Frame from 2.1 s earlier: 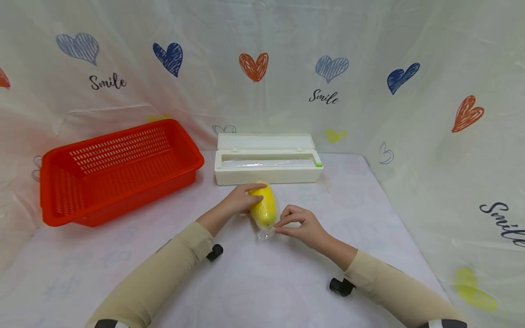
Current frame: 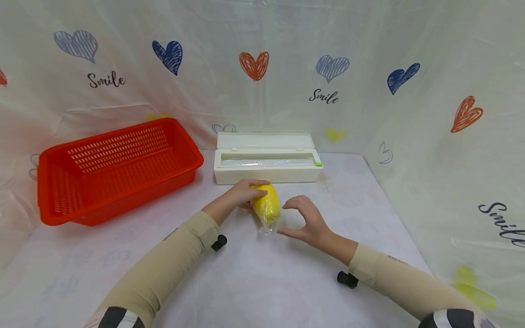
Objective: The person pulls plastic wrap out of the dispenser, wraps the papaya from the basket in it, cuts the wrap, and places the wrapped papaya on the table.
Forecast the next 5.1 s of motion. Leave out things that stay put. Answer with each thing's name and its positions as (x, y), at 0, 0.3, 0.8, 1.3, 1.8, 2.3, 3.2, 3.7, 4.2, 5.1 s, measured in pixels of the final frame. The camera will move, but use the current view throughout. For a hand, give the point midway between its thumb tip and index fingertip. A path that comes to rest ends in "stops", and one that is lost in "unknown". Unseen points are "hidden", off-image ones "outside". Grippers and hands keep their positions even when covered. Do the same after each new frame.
left hand: (266, 189) (267, 190) (267, 190) (264, 188) (256, 189) (255, 220) (259, 216) (261, 206) (263, 206) (259, 203)
right hand: (277, 224) (271, 221) (273, 227) (267, 220) (265, 219) (266, 217) (269, 215) (270, 205) (272, 208) (261, 201)

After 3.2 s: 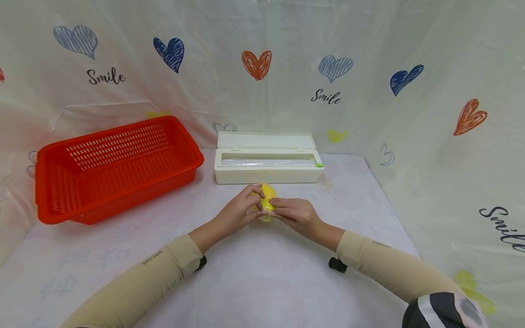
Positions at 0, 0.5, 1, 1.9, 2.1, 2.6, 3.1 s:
left hand: (259, 216) (262, 206) (264, 207) (260, 203) (260, 205) (253, 199) (245, 184)
right hand: (270, 216) (271, 206) (273, 208) (262, 201) (261, 202) (270, 202) (279, 196)

